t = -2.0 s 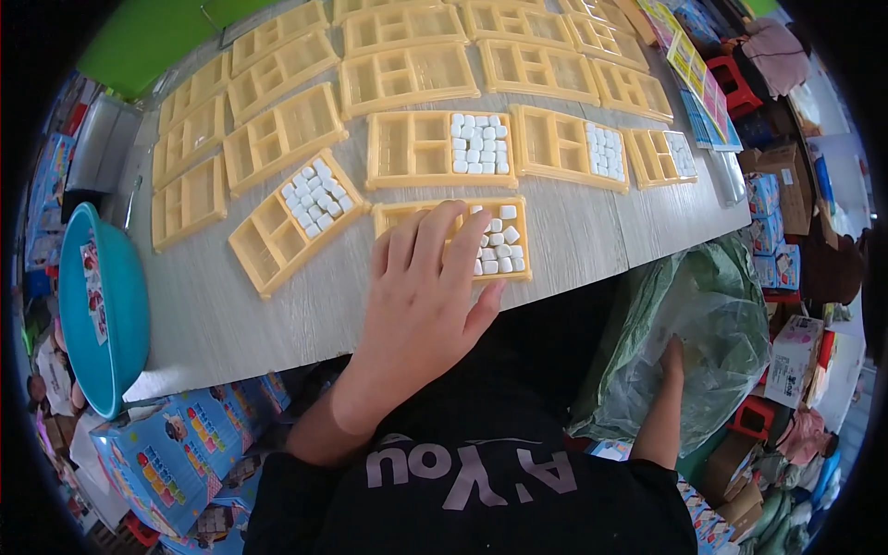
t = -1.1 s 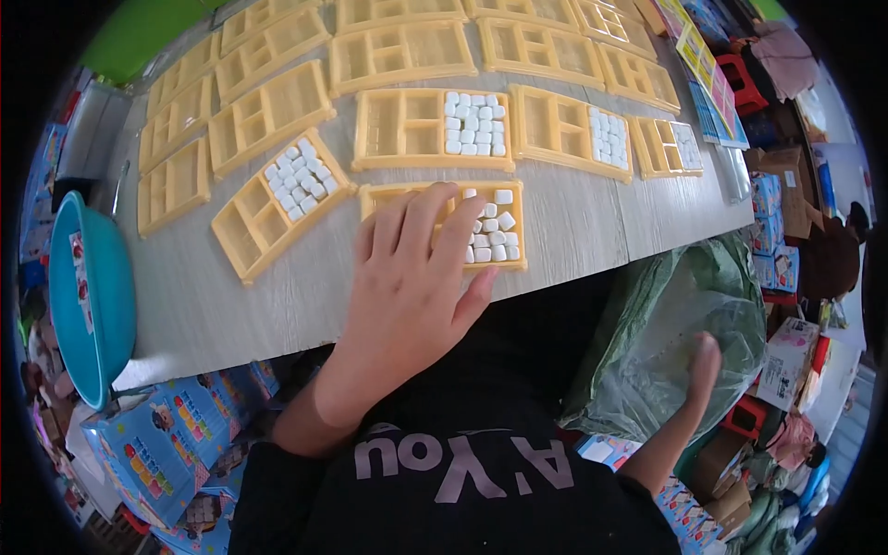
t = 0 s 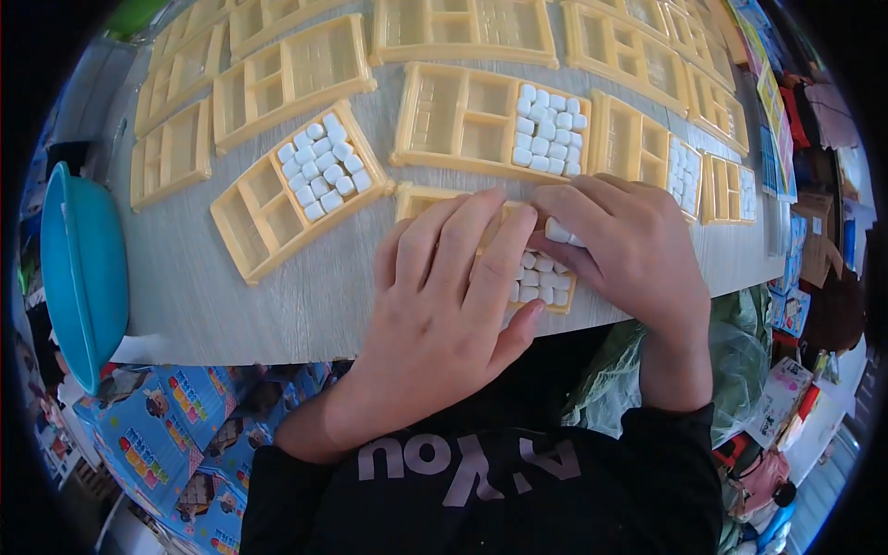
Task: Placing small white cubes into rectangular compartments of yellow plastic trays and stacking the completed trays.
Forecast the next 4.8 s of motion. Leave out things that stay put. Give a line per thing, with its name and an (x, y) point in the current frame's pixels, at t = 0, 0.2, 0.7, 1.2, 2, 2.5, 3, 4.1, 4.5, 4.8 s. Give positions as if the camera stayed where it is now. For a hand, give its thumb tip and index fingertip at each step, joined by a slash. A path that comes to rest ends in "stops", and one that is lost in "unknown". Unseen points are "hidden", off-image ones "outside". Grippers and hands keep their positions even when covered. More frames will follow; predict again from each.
yellow tray with white cubes: (486, 250) (487, 258) (485, 259) (488, 256) (497, 260) (497, 266) (498, 264) (487, 268) (503, 270) (505, 265)
handful of small white cubes: (561, 232) (548, 235) (577, 266) (628, 254) (619, 263) (614, 269) (586, 227) (532, 229) (649, 289) hidden
left hand: (519, 303)/(522, 216) (511, 296)/(518, 215) (513, 286)/(510, 216) (517, 285)/(526, 228) (523, 291)/(527, 228) (519, 291)/(527, 244) (510, 281)/(515, 235) (493, 272)/(495, 226) (500, 279)/(514, 244) (502, 278)/(524, 240)
right hand: (543, 238)/(548, 200) (541, 254)/(545, 215) (539, 278)/(544, 231) (585, 248)/(583, 225) (559, 242)/(566, 205) (567, 264)/(582, 230) (564, 234)/(589, 216) (539, 241)/(526, 210) (621, 254)/(613, 239) (645, 290)/(640, 280)

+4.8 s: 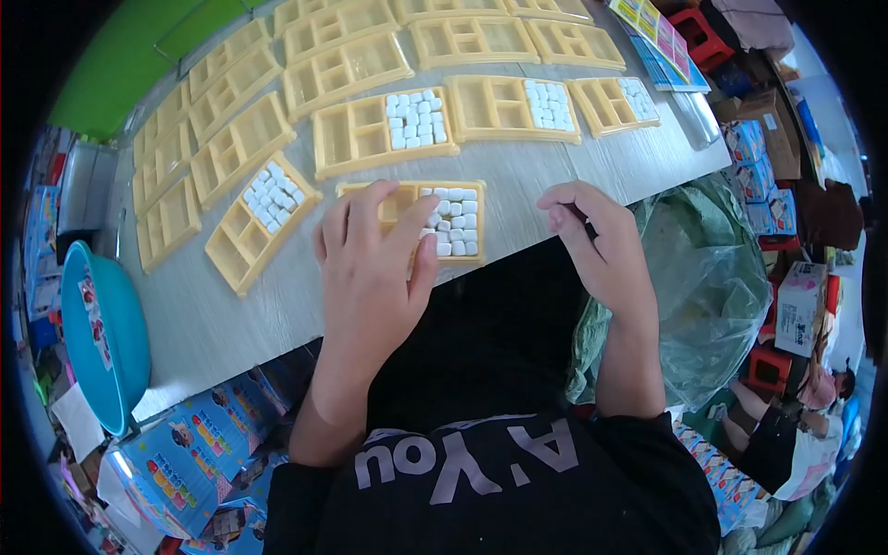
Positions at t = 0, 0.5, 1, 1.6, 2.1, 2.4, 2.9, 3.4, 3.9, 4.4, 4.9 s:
yellow tray with white cubes: (412, 222) (424, 225) (424, 224) (416, 230) (402, 235) (402, 235) (402, 235) (402, 235) (402, 235) (402, 235) (398, 269)
left hand: (424, 241)/(430, 205) (421, 245)/(431, 216) (417, 242)/(414, 219) (420, 246)/(422, 226) (478, 370)/(424, 161) (524, 526)/(481, 225) outside/(743, 477) outside/(656, 522) (543, 455)/(580, 409) (267, 295)/(238, 273) (233, 310)/(215, 288)
right hand: (557, 210)/(549, 204) (583, 227)/(573, 219) (486, 281)/(493, 204) (475, 257)/(475, 185) (540, 321)/(425, 146) (500, 507)/(540, 269) (796, 339)/outside unknown

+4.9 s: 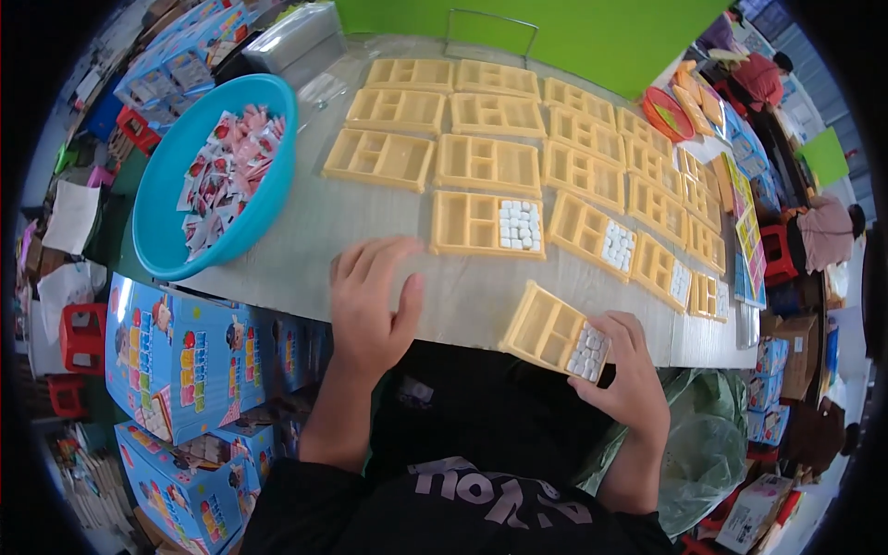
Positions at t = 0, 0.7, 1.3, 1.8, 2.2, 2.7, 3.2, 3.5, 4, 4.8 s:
yellow tray with white cubes: (558, 334) (362, 240) stops
empty yellow compartment tray: (409, 75) (409, 75) (411, 83) (409, 79) (495, 63) (493, 86) (546, 63) (575, 101) (568, 107) (579, 96)
left hand: (413, 278)/(411, 249) (362, 267)/(327, 233) (371, 276)/(334, 246) (363, 286)/(319, 245) (349, 283)/(298, 243) (347, 284)/(296, 244) (341, 276)/(296, 237) (333, 277)/(296, 236) (342, 266)/(292, 236) (347, 261)/(300, 235)
right hand: (576, 382)/(593, 318) (408, 276)/(384, 213) (431, 86)/(424, 60) (422, 97)/(418, 75) (511, 81)/(506, 61) (507, 107)/(495, 84) (566, 92)/(558, 66) (588, 122)/(584, 100) (581, 131)/(575, 104) (598, 123)/(593, 94)

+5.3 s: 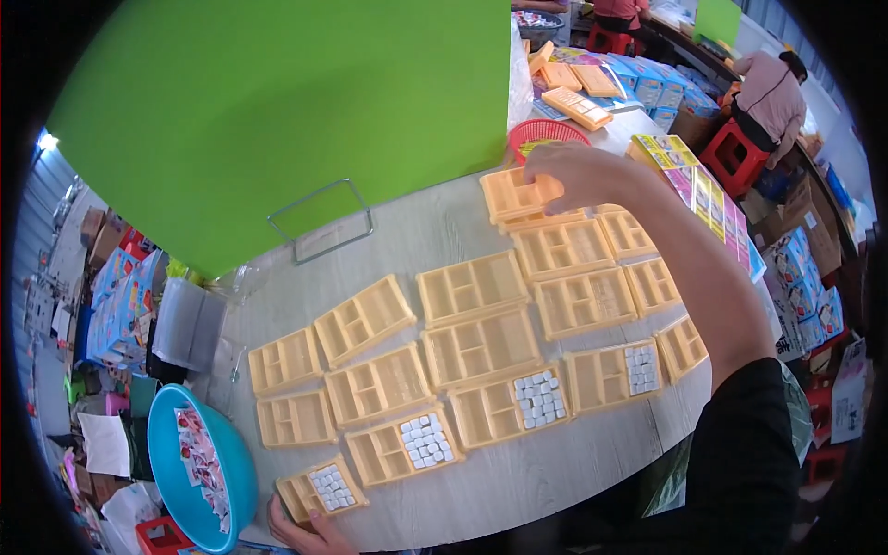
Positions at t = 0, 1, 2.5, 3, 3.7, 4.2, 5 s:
empty yellow compartment tray: (524, 193) (534, 180) (610, 167) (607, 416) (509, 483) (485, 470) (480, 446)
left hand: (314, 507)/(276, 496) (312, 506)/(275, 493) (304, 505)/(269, 494) (494, 520)/(468, 476) (502, 498)/(498, 434) (468, 480)/(475, 430) (465, 454)/(480, 419)
right hand: (551, 213)/(532, 183) (565, 204)/(546, 174) (638, 190)/(621, 157) (605, 483)/(620, 421) (640, 448)/(643, 409) (601, 454)/(607, 416) (585, 454)/(589, 417)

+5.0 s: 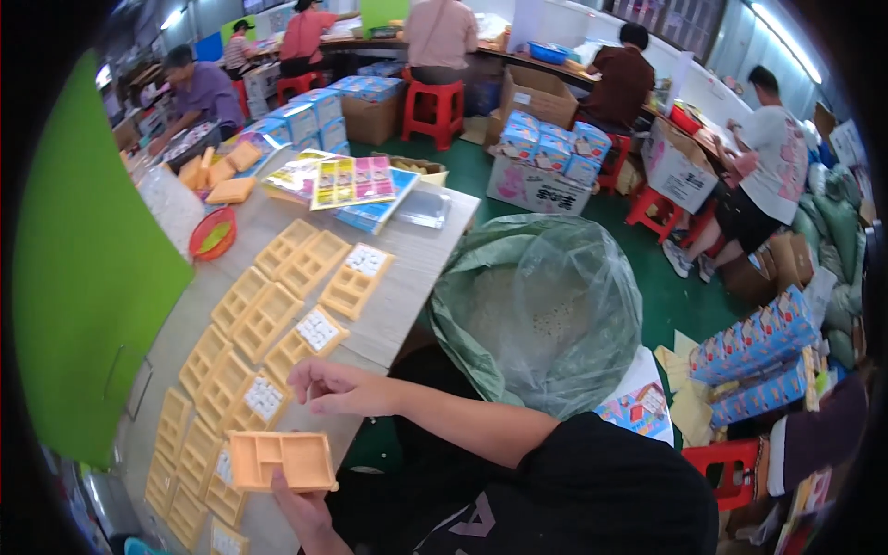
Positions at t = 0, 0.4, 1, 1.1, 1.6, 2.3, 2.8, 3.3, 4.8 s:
empty yellow compartment tray: (282, 461) (308, 445) (299, 455) (301, 454) (293, 464) (293, 470) (290, 467) (287, 465) (329, 443)
left hand: (265, 468)/(274, 444) (308, 450)/(305, 436) (294, 463)/(288, 448) (295, 465)/(285, 448) (278, 474)/(273, 449) (281, 478)/(271, 452) (282, 474)/(277, 452) (282, 471)/(268, 446) (301, 518)/(270, 500)
right hand: (312, 413)/(288, 387) (325, 355)/(317, 328) (312, 374)/(294, 340) (313, 376)/(295, 345) (302, 390)/(281, 340) (303, 395)/(295, 373) (296, 406)/(314, 405) (394, 304)/(397, 337) (337, 418)/(345, 412)

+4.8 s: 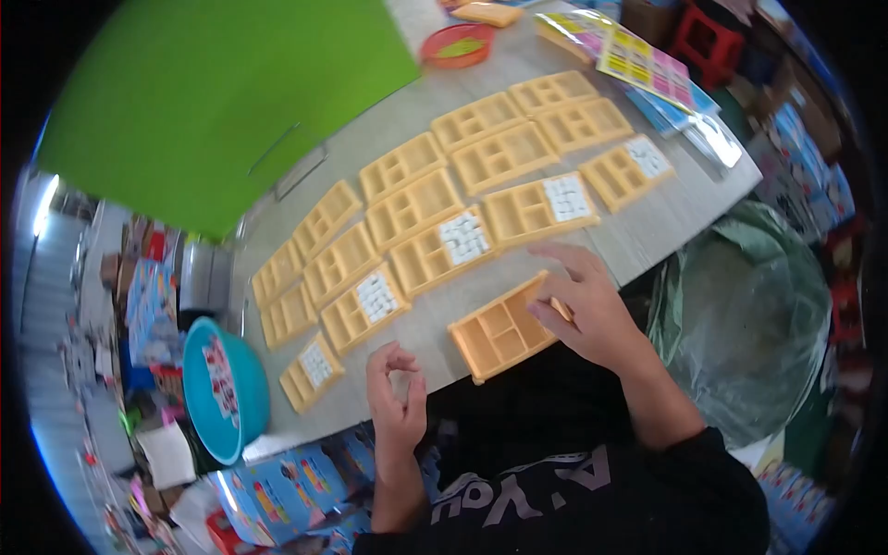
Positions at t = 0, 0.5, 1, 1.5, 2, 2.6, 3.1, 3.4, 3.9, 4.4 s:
empty yellow compartment tray: (511, 327) (500, 318) (480, 343) stops
left hand: (421, 379)/(401, 346) (448, 371)/(418, 333) (458, 327)/(428, 342) (432, 277)/(416, 285) (442, 264)/(430, 277) (484, 271)/(464, 280) (515, 309)/(495, 311) (504, 310)/(484, 312) (484, 303)/(469, 297) (474, 290)/(457, 291)
right hand: (536, 308)/(548, 305) (523, 286)/(532, 280) (559, 310)/(563, 219) (587, 259)/(523, 203) (532, 257)/(521, 232) (513, 301)/(503, 278) (504, 314)/(499, 294) (496, 312)/(489, 294) (477, 310)/(479, 297) (470, 309)/(473, 299)

